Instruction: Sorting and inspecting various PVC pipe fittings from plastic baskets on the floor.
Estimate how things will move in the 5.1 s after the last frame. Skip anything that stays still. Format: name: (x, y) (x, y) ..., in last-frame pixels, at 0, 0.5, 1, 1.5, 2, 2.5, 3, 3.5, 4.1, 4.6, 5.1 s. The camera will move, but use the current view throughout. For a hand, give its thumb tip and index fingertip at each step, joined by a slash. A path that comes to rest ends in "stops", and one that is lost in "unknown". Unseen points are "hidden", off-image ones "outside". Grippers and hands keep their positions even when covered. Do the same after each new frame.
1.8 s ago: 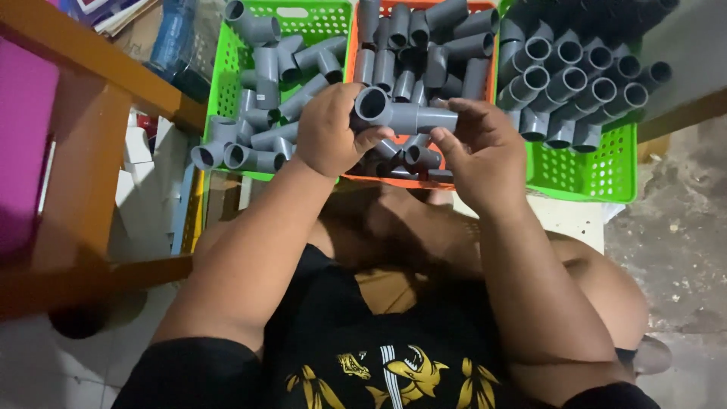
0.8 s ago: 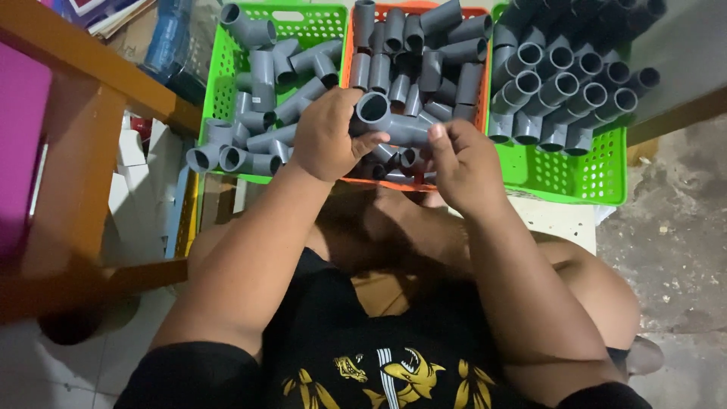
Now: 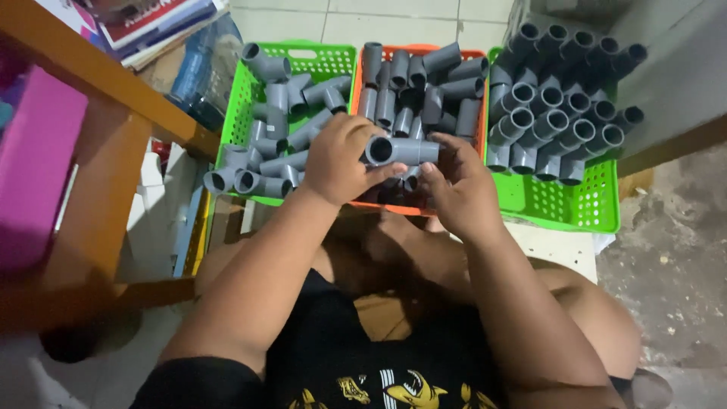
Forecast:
short gray PVC pipe piece: (429, 152) (438, 149) (425, 153) (413, 163) (409, 159) (412, 166) (414, 165) (414, 153) (419, 164) (425, 172) (424, 173)
left hand: (408, 166)/(382, 137) (403, 155)/(402, 114) (392, 163)/(391, 114) (388, 171)/(393, 126) (382, 168)/(381, 128) (381, 172)/(385, 132) (384, 174)/(388, 132) (389, 172)/(388, 130) (395, 179)/(392, 134) (400, 185)/(395, 143) (403, 184)/(396, 141)
right hand: (429, 168)/(435, 136) (434, 163)/(442, 136) (421, 170)/(433, 141) (406, 182)/(419, 156) (414, 190)/(428, 178) (410, 185)/(423, 159) (428, 167)/(432, 179) (419, 174)/(424, 163) (423, 167)/(433, 168) (388, 161)/(357, 164) (391, 213)/(375, 214)

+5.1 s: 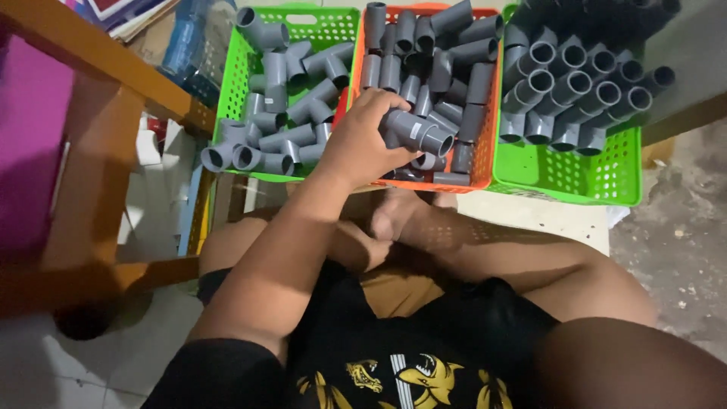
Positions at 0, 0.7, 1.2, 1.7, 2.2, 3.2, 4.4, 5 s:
left hand: (413, 154)/(405, 106) (408, 160)/(400, 111) (404, 159)/(404, 111) (400, 153)/(402, 107) (398, 152)/(400, 106) (404, 148)/(400, 104) (403, 163)/(401, 113) (401, 167)/(402, 122)
right hand: (400, 186)/(383, 187) (402, 220)/(407, 183) (429, 154)/(444, 135) (430, 157)/(454, 144) (428, 153)/(448, 132) (434, 149)/(457, 110) (423, 152)/(446, 140) (420, 164)/(437, 132)

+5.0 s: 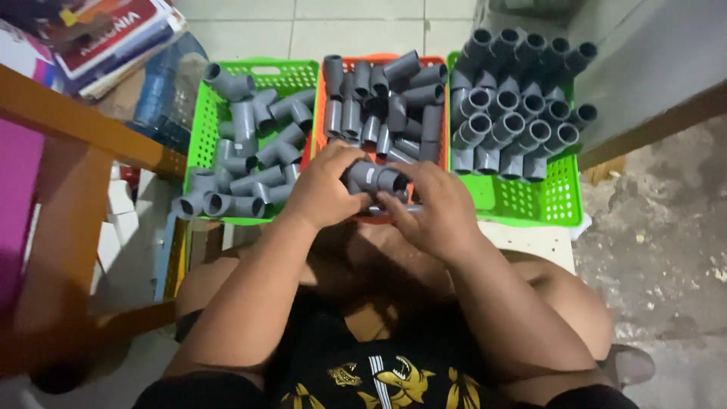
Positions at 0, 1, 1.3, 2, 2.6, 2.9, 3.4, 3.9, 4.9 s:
right hand: (383, 197)/(396, 169) (389, 190)/(405, 169) (394, 193)/(403, 151) (393, 197)/(394, 160) (390, 191)/(393, 158) (389, 196)/(388, 163) (388, 204)/(386, 165) (398, 186)/(398, 159) (401, 190)/(402, 165)

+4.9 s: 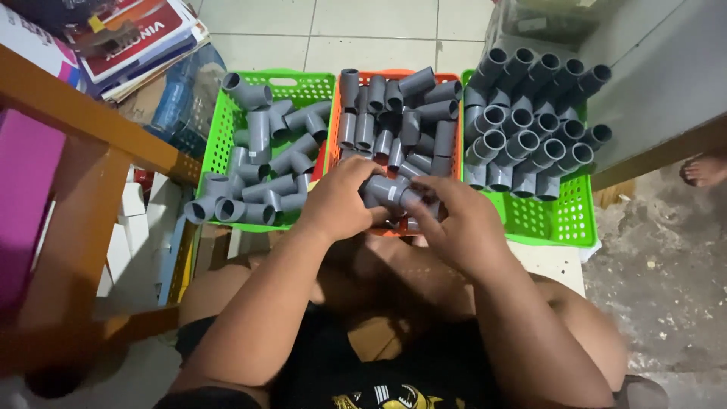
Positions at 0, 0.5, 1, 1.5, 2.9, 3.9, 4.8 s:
right hand: (415, 208)/(416, 183) (402, 221)/(408, 182) (407, 208)/(414, 175) (403, 218)/(405, 177) (411, 214)/(414, 175) (419, 196)/(427, 198) (418, 197)/(428, 185)

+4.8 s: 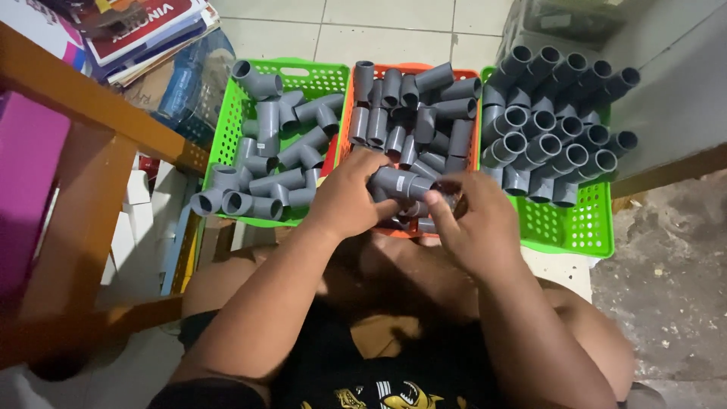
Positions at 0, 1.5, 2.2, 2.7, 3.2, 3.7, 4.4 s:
gray PVC tee fitting with white label: (392, 183) (396, 188) (393, 185) (389, 180) (388, 184) (393, 176) (425, 177)
short gray PVC pipe piece: (421, 189) (426, 194) (430, 198) (426, 189) (428, 189) (441, 190) (475, 187)
left hand: (396, 211)/(390, 168) (400, 215)/(393, 172) (401, 201)/(393, 158) (398, 194)/(387, 158) (381, 199)/(382, 170) (394, 204)/(384, 151) (395, 207)/(389, 186)
right hand: (432, 198)/(442, 186) (425, 219)/(434, 183) (442, 178)/(444, 185) (437, 178)/(432, 200) (425, 199)/(431, 174) (424, 187)/(430, 167) (446, 182)/(463, 163)

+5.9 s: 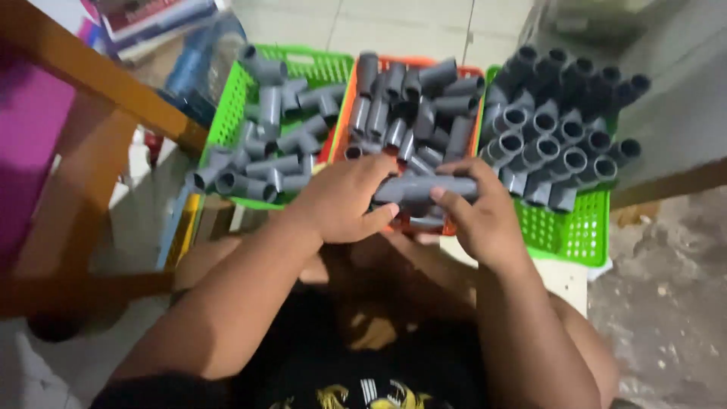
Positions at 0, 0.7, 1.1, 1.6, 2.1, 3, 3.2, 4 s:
gray PVC tee fitting with white label: (409, 192) (419, 193) (415, 188) (406, 197) (405, 196) (408, 187) (404, 184) (400, 176)
short gray PVC pipe piece: (458, 190) (472, 184) (466, 182) (455, 192) (452, 201) (456, 192) (453, 188) (447, 184)
short gray PVC pipe piece: (373, 193) (372, 197) (369, 190) (362, 200) (359, 192) (364, 180) (360, 177) (351, 163)
left hand: (393, 215)/(392, 176) (404, 210)/(403, 166) (403, 211)/(401, 162) (378, 216)/(396, 172) (403, 193)/(401, 173) (395, 167)/(399, 165) (394, 170)/(399, 165) (367, 150)/(368, 155)
right hand: (433, 194)/(438, 172) (464, 172)/(461, 165) (465, 176)/(452, 166) (423, 193)/(434, 178) (417, 210)/(428, 182) (444, 194)/(442, 168) (439, 197)/(442, 163) (439, 194)/(442, 170)

